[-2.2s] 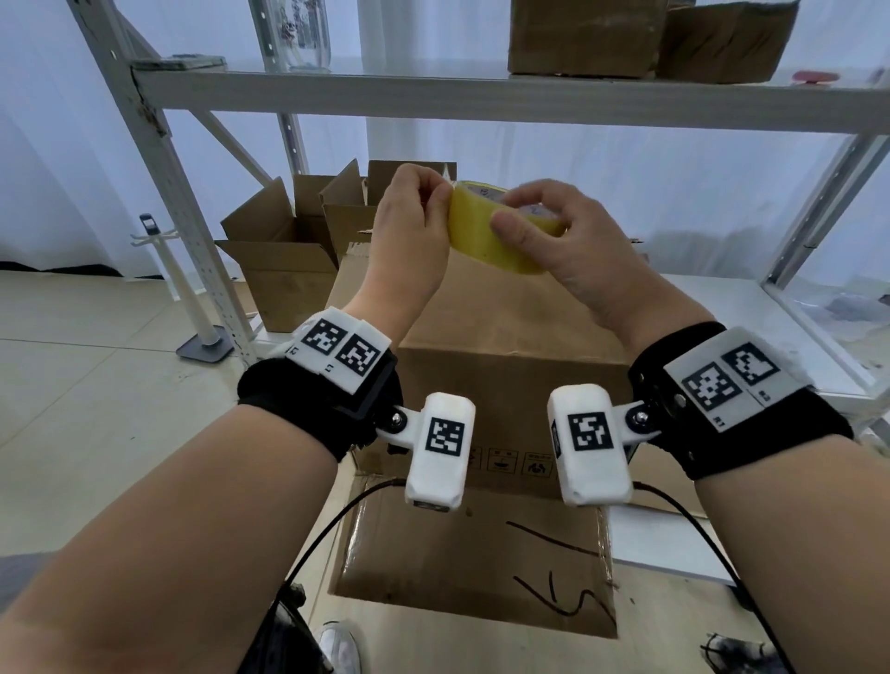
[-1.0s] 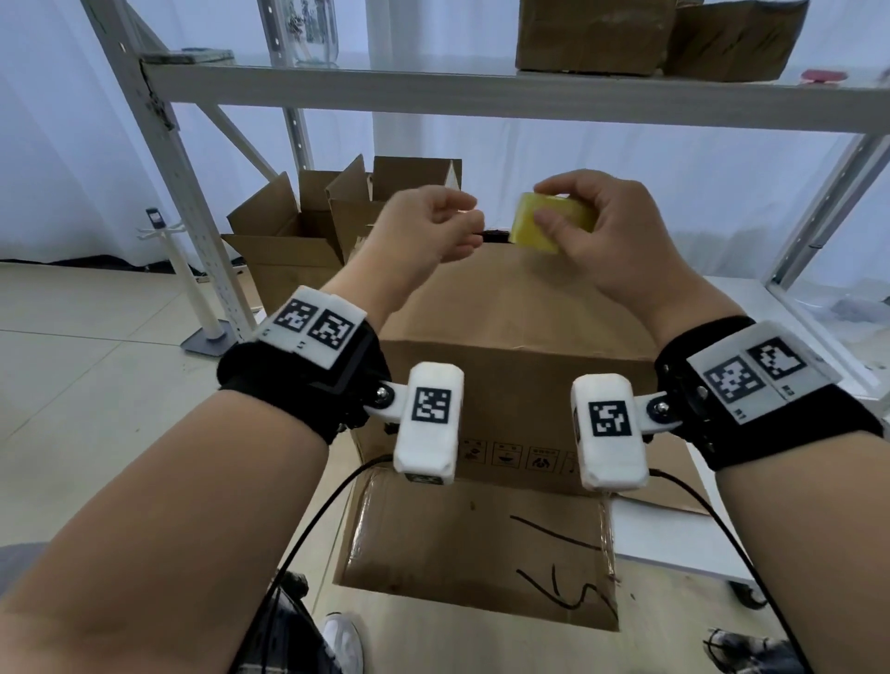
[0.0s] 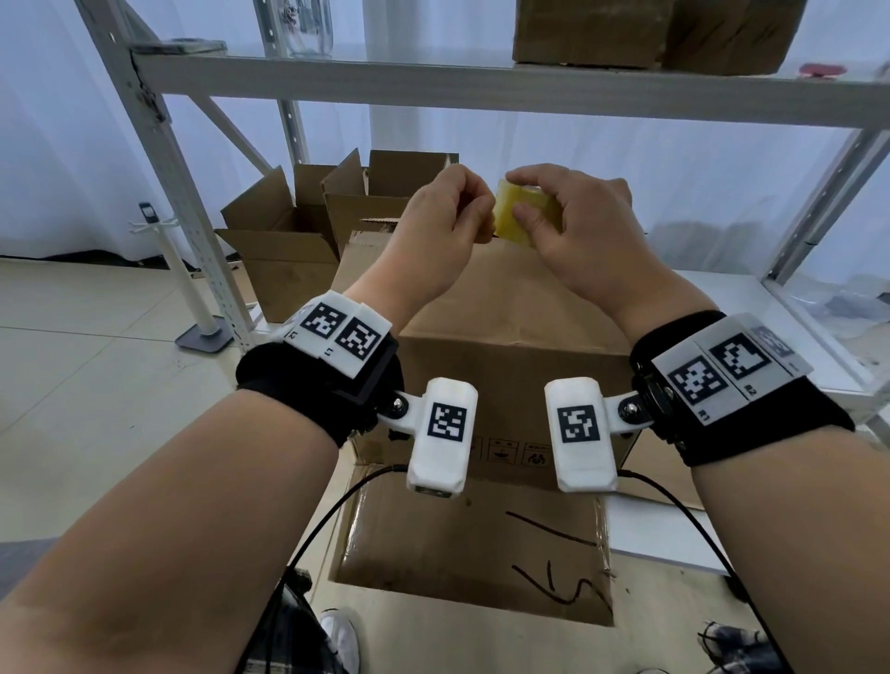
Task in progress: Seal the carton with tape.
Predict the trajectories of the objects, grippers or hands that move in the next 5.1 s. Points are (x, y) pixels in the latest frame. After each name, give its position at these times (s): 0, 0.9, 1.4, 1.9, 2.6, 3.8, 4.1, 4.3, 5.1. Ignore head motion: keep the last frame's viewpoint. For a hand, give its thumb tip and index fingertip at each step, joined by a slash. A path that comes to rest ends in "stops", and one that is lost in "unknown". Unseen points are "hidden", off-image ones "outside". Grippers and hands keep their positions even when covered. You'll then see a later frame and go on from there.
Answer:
yellowish roll of packing tape: (526, 214) (523, 225) (518, 220) (523, 213) (528, 206) (529, 202) (530, 205) (529, 206) (536, 197)
left hand: (479, 198)/(483, 202) (508, 231)/(487, 207) (504, 228)/(479, 204) (505, 227)/(494, 227) (503, 221)/(495, 208) (503, 218)/(497, 209) (505, 220)/(492, 205) (503, 222)/(492, 213) (510, 213)/(502, 199)
right hand: (512, 202)/(506, 170) (508, 218)/(504, 186) (508, 215)/(506, 184) (514, 209)/(513, 182) (520, 197)/(519, 171) (524, 195)/(522, 168) (522, 201)/(521, 172) (524, 203)/(522, 177) (532, 187)/(530, 162)

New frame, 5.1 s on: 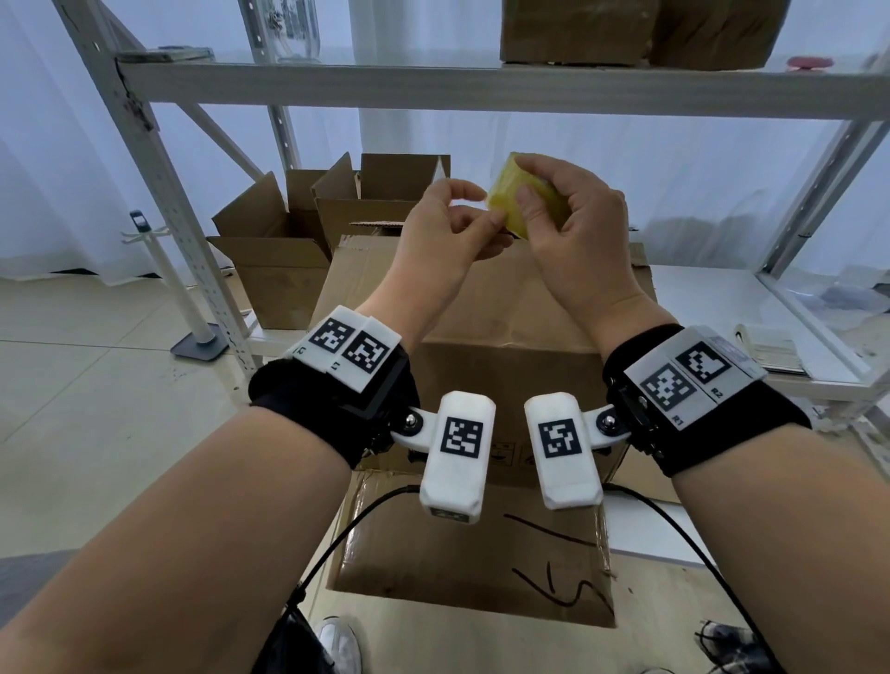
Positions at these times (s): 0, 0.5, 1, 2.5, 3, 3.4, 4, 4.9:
yellowish roll of packing tape: (524, 197) (516, 211) (509, 219) (472, 244) (470, 247) (473, 245) (501, 218) (503, 224)
left hand: (498, 214)/(490, 200) (469, 222)/(474, 216) (466, 234)/(467, 236) (455, 194)/(456, 207) (453, 200)/(456, 213) (454, 196)/(456, 209) (440, 216)/(463, 204) (445, 228)/(446, 231)
right hand: (519, 187)/(517, 162) (515, 196)/(507, 172) (499, 207)/(494, 184) (472, 238)/(473, 224) (469, 249)/(462, 243) (493, 259)/(481, 234) (480, 235)/(507, 222) (476, 247)/(498, 228)

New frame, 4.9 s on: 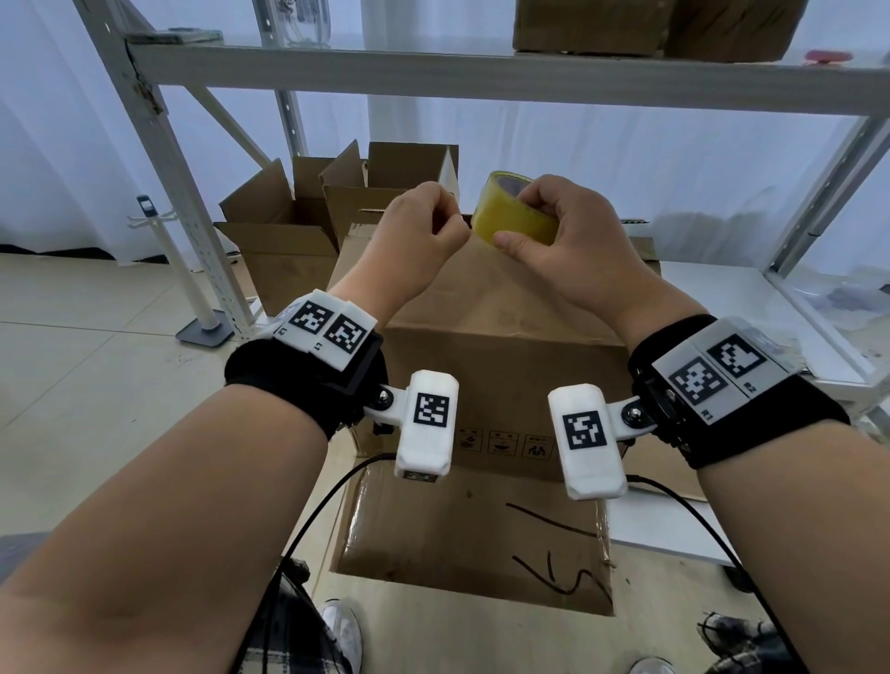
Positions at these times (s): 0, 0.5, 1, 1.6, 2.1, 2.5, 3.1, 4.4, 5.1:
yellowish roll of packing tape: (515, 213) (516, 211) (520, 206) (524, 211) (516, 207) (521, 212) (516, 218) (553, 237) (631, 245)
left hand: (456, 216)/(456, 219) (476, 220)/(474, 227) (469, 228)/(464, 232) (476, 226)/(475, 229) (476, 228)/(467, 229) (465, 225)/(474, 220) (477, 217)/(479, 213) (499, 186)/(477, 208) (505, 243)/(504, 250)
right hand: (487, 236)/(510, 216) (487, 232)/(507, 206) (486, 233)/(502, 212) (483, 234)/(501, 211) (479, 233)/(496, 206) (496, 228)/(515, 202) (488, 233)/(504, 201) (503, 172)/(512, 182) (606, 200)/(616, 206)

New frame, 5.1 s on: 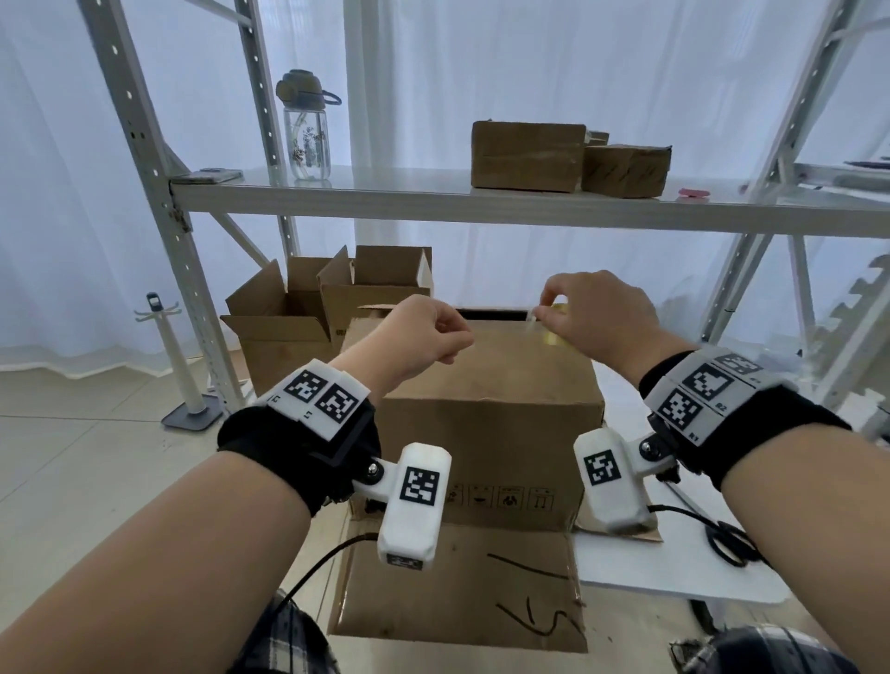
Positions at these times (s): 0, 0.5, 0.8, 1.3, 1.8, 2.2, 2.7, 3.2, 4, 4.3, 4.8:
yellowish roll of packing tape: (556, 331) (730, 509) (718, 542) (705, 542) (673, 485) (615, 370) (470, 298) (470, 312) (470, 329) (480, 328) (543, 331)
left hand: (470, 332)/(470, 336) (660, 545)/(658, 540) (662, 576)/(660, 572) (650, 551)/(643, 540) (653, 467)/(651, 469) (570, 345)/(569, 348) (418, 258)/(416, 266) (386, 275)/(369, 258) (417, 377)/(397, 341) (419, 383)/(393, 351) (406, 365)/(394, 346)
right hand: (536, 302)/(545, 305) (710, 471)/(713, 479) (699, 506)/(702, 512) (687, 505)/(688, 507) (661, 449)/(655, 452) (599, 337)/(595, 338) (442, 245)/(435, 238) (395, 261)/(421, 258) (446, 299)/(464, 305) (427, 286)/(448, 297) (574, 279)/(567, 306)

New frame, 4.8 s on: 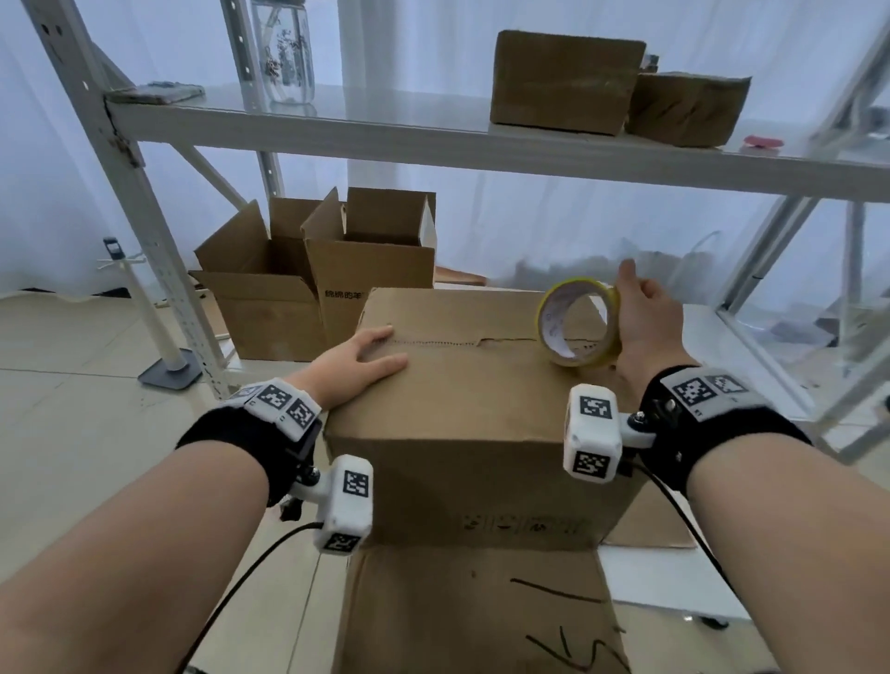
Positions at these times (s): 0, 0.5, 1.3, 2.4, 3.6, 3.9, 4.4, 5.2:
yellowish roll of packing tape: (578, 322) (632, 331) (531, 349) (440, 354) (432, 351) (413, 357) (417, 349) (425, 344)
large brown cardboard carton: (480, 431) (498, 428) (519, 476) (539, 484) stops
left hand: (408, 357)/(393, 328) (435, 342)/(416, 312) (455, 403)/(445, 340) (376, 334)/(370, 336) (370, 374)/(368, 383) (380, 384)/(374, 394) (377, 362)/(383, 361) (428, 390)/(422, 389)
right hand: (624, 259)/(613, 294) (699, 273)/(663, 316) (486, 276)/(504, 303) (372, 318)/(403, 334) (374, 327)/(378, 331) (363, 335)/(374, 340) (361, 306)/(379, 315) (377, 299)/(380, 309)

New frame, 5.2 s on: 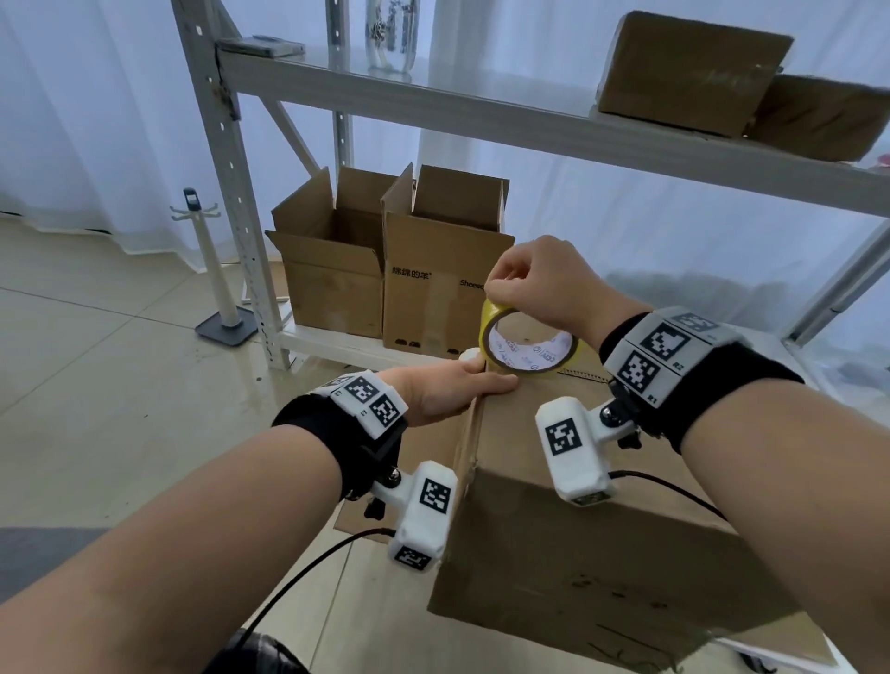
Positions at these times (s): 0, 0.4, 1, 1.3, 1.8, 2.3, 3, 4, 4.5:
yellowish roll of packing tape: (530, 335) (533, 334) (598, 351) (601, 355) (616, 364) (615, 362) (622, 371) (608, 362) (666, 328)
left hand: (525, 383)/(506, 381) (516, 382)/(500, 324) (512, 376)/(512, 334) (506, 335)/(515, 335) (526, 347)/(516, 340) (525, 379)/(519, 335) (457, 336)/(455, 281) (519, 372)/(521, 335) (544, 394)/(523, 335)
right hand: (486, 282)/(486, 293) (490, 282)/(525, 312) (547, 318)/(583, 324) (550, 320)/(585, 324) (562, 333)/(593, 333) (565, 332)/(594, 326) (571, 342)/(601, 337) (551, 317)/(575, 315) (563, 333)/(586, 330)

